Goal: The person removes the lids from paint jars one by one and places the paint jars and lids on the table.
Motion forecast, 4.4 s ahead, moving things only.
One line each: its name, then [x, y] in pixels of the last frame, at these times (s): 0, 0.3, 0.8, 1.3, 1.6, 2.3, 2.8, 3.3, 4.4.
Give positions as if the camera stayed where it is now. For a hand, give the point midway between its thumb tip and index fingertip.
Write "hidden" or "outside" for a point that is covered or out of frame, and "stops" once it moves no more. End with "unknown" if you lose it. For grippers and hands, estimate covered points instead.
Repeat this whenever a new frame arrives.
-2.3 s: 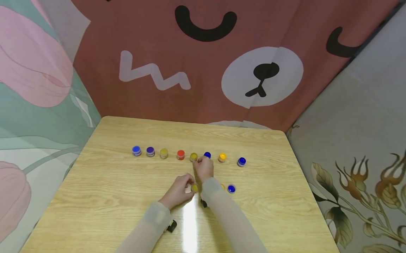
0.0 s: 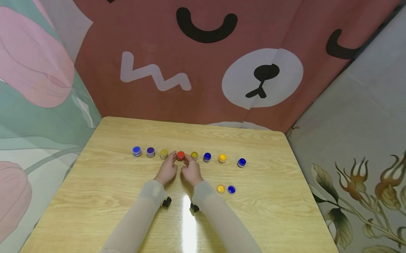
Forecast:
red paint jar: [181, 157] [181, 161] [181, 168] [182, 172] stops
red jar lid: [181, 154] [181, 159] [181, 165] [182, 169] stops
left hand: [176, 158] [177, 161] [178, 167] [179, 170] stops
right hand: [185, 161] [185, 163] [185, 168] [185, 172] stops

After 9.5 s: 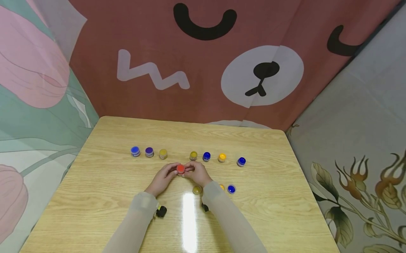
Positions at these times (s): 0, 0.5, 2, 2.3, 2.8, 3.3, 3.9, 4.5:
red paint jar: [181, 171] [181, 171] [182, 170] [182, 170] [181, 165] [181, 162] [181, 156] [181, 156]
red jar lid: [181, 168] [181, 168] [181, 167] [178, 166] [172, 170] [173, 178] [179, 187] [182, 193]
left hand: [180, 168] [180, 168] [182, 170] [179, 166] [176, 170] [177, 179] [181, 189] [184, 193]
right hand: [183, 172] [183, 172] [182, 172] [182, 171] [183, 167] [183, 164] [185, 162] [185, 161]

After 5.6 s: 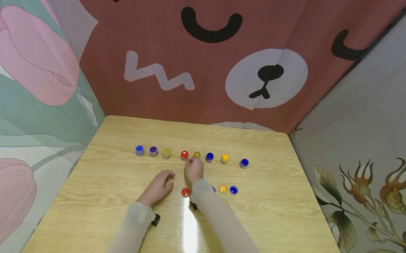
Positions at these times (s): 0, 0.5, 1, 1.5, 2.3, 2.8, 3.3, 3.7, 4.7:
olive-yellow paint jar: [167, 154] [167, 154] [167, 154] [167, 161] [168, 168] stops
olive-yellow jar lid: [167, 151] [167, 151] [167, 151] [167, 159] [168, 166] stops
left hand: [175, 180] [161, 160] [162, 157] [163, 162] [166, 165] stops
right hand: [189, 162] [176, 163] [172, 162] [174, 164] [173, 169] stops

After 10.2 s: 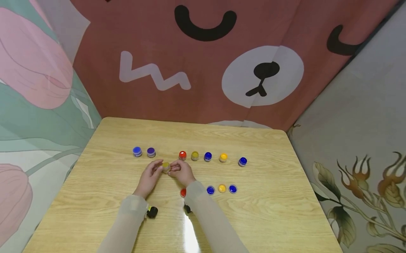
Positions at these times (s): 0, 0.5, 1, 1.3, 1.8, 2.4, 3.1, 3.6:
olive-yellow paint jar: [166, 168] [167, 168] [168, 168] [167, 166] [168, 163] [169, 158] stops
olive-yellow jar lid: [166, 165] [167, 165] [167, 165] [160, 165] [160, 177] [167, 187] [170, 192] [170, 192]
left hand: [165, 163] [167, 168] [167, 168] [164, 166] [165, 177] [169, 188] [171, 193] [168, 189]

